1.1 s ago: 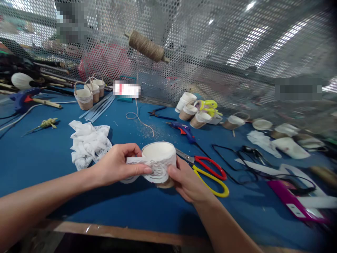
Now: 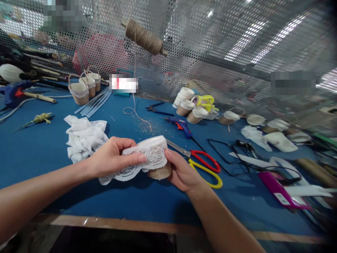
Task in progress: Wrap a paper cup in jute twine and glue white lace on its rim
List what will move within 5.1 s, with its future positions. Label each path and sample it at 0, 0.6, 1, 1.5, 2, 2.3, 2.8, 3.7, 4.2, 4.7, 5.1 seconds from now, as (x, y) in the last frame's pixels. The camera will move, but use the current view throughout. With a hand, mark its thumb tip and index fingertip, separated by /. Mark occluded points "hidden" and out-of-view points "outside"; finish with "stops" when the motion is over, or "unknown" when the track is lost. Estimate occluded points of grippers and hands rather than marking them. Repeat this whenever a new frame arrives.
brown paper cup: (157, 163) (153, 155) (147, 144) (151, 120) (139, 118) (143, 122) stops
long white lace ribbon: (140, 161) (122, 149) (94, 123) (82, 119) (110, 137) (126, 156) (141, 167) (140, 169) (140, 171) (139, 173) (140, 175)
left hand: (148, 158)/(134, 162) (139, 138)/(129, 142) (101, 90)/(94, 100) (76, 70)/(71, 80) (124, 121)/(116, 127) (142, 145)/(133, 151) (143, 151)/(141, 164) (141, 150)/(141, 152) (145, 153)/(144, 150) (148, 159)/(142, 164) (148, 161)/(143, 167)
right hand: (163, 149)/(146, 147) (142, 164)/(152, 135) (145, 160)/(148, 128) (153, 114)/(149, 117) (139, 118)/(142, 114) (152, 127)/(151, 125) (148, 154)/(142, 151) (151, 155)/(151, 152) (149, 154)/(148, 161) (153, 150)/(152, 157) (149, 149)/(148, 160)

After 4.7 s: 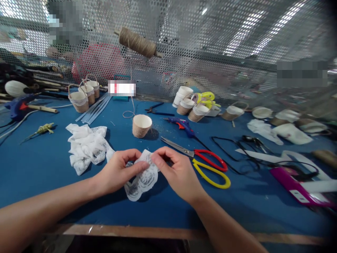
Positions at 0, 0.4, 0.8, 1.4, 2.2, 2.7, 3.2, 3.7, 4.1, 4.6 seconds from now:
long white lace ribbon: (141, 177) (141, 180) (139, 180) (133, 163) (128, 157) (124, 151) (124, 152) (127, 155) stops
red and yellow scissors: (202, 160) (202, 160) (202, 160) (202, 160) (198, 174) (186, 167) (183, 167) (183, 169) (184, 171) (185, 173)
left hand: (149, 163)/(144, 168) (149, 164)/(145, 171) (152, 162)/(140, 172) (141, 147)/(137, 151) (132, 140)/(131, 142) (127, 133)/(125, 135) (128, 134)/(126, 135) (133, 139)/(132, 142) (133, 140)/(133, 143) (134, 142)/(133, 144)
right hand: (154, 153)/(153, 160) (149, 153)/(149, 163) (149, 155)/(152, 163) (190, 153)/(184, 138) (200, 172)/(172, 160) (209, 164)/(170, 168) (207, 162)/(172, 173) (203, 162)/(169, 174) (205, 165)/(171, 177) (205, 169)/(171, 179)

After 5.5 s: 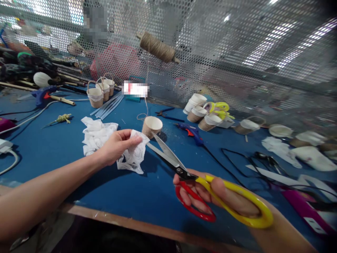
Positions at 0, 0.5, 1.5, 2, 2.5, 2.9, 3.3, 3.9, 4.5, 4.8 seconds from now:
long white lace ribbon: (134, 153) (134, 154) (135, 156) (135, 157) (136, 158) (137, 157) (138, 158) (138, 159) (135, 151) (145, 166)
red and yellow scissors: (193, 180) (195, 182) (197, 186) (195, 186) (195, 188) (199, 189) (199, 191) (198, 191) (206, 180) (173, 154)
left hand: (143, 138)/(139, 141) (144, 140)/(138, 142) (147, 145)/(142, 145) (148, 146)/(142, 148) (147, 147)/(142, 149) (147, 148)/(144, 148) (147, 148)/(145, 151) (148, 150)/(142, 150) (142, 137)/(134, 139) (156, 162)/(148, 155)
right hand: (215, 181)/(178, 182) (220, 185)/(179, 184) (222, 191)/(178, 186) (219, 193)/(178, 187) (220, 194)/(178, 190) (222, 193)/(179, 189) (222, 197)/(179, 192) (222, 197)/(179, 193) (219, 184)/(183, 173) (155, 158)/(157, 147)

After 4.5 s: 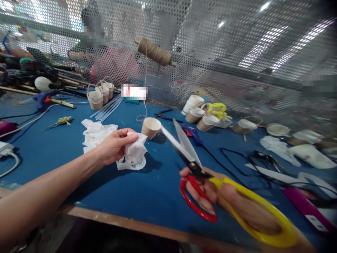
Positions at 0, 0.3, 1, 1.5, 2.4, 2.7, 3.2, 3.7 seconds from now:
long white lace ribbon: (135, 151) (145, 165) (151, 164) (149, 164) (132, 144) (132, 144) (133, 146) (134, 147)
red and yellow scissors: (204, 177) (172, 153) (180, 155) (180, 155) (183, 183) (184, 184) (182, 184) (182, 186)
left hand: (141, 136)/(134, 140) (155, 161)/(147, 154) (158, 160)/(149, 159) (154, 156)/(147, 162) (139, 130)/(135, 136) (137, 130)/(134, 137) (138, 133)/(135, 139) (139, 134)/(135, 140)
right hand: (217, 179)/(182, 172) (155, 157)/(156, 146) (161, 157)/(163, 147) (164, 153)/(164, 147) (207, 175)/(170, 190) (215, 174)/(179, 197) (204, 174)/(169, 190) (206, 179)/(169, 191)

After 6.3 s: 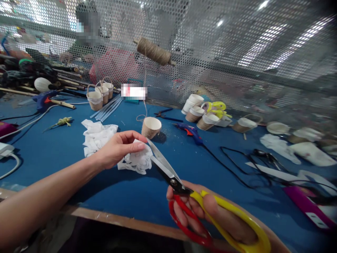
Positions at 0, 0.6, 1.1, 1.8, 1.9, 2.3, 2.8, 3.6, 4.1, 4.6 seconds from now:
long white lace ribbon: (138, 157) (139, 158) (140, 159) (143, 164) (143, 164) (143, 162) (145, 163) (141, 162) (141, 161) (141, 165)
red and yellow scissors: (186, 195) (188, 197) (188, 197) (184, 191) (184, 191) (188, 192) (187, 193) (184, 187) (184, 185) (181, 183)
left hand: (147, 145)/(143, 145) (144, 141)/(140, 146) (147, 151)/(141, 147) (154, 160)/(149, 156) (155, 160)/(150, 157) (153, 164)/(145, 165) (151, 168)/(149, 160) (153, 157)/(145, 158) (153, 159)/(144, 162) (154, 163)/(144, 165)
right hand: (201, 191)/(171, 195) (205, 199)/(174, 197) (208, 201)/(173, 198) (213, 197)/(167, 192) (215, 200)/(166, 192) (223, 202)/(168, 190) (221, 196)/(168, 194) (205, 177)/(168, 190) (187, 176)/(170, 191) (193, 182)/(166, 187)

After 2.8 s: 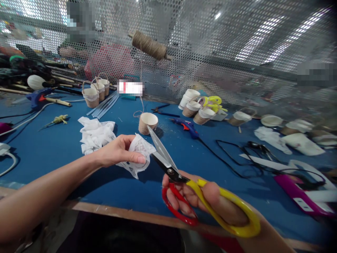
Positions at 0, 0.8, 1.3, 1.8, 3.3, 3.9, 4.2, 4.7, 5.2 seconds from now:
long white lace ribbon: (139, 155) (136, 154) (136, 153) (136, 157) (153, 153) (139, 146) (121, 135) (95, 141) (86, 128)
short white lace strip: hidden hidden hidden hidden hidden (160, 140) (156, 148) (158, 148) (165, 147)
red and yellow scissors: (182, 183) (179, 178) (180, 176) (176, 174) (231, 179) stops
left hand: (147, 161)/(146, 154) (150, 150)/(141, 153) (149, 153)/(141, 156) (151, 157)/(141, 159) (151, 157)/(148, 144) (138, 137)/(139, 140) (120, 111)/(118, 118) (99, 137)/(106, 139) (158, 162)/(154, 148)
right hand: (213, 184)/(165, 185) (198, 167)/(164, 181) (182, 167)/(166, 182) (187, 172)/(163, 179) (167, 142)/(168, 147) (187, 132)/(185, 138) (188, 130)/(187, 137) (188, 132)/(188, 138) (184, 139)/(186, 142)

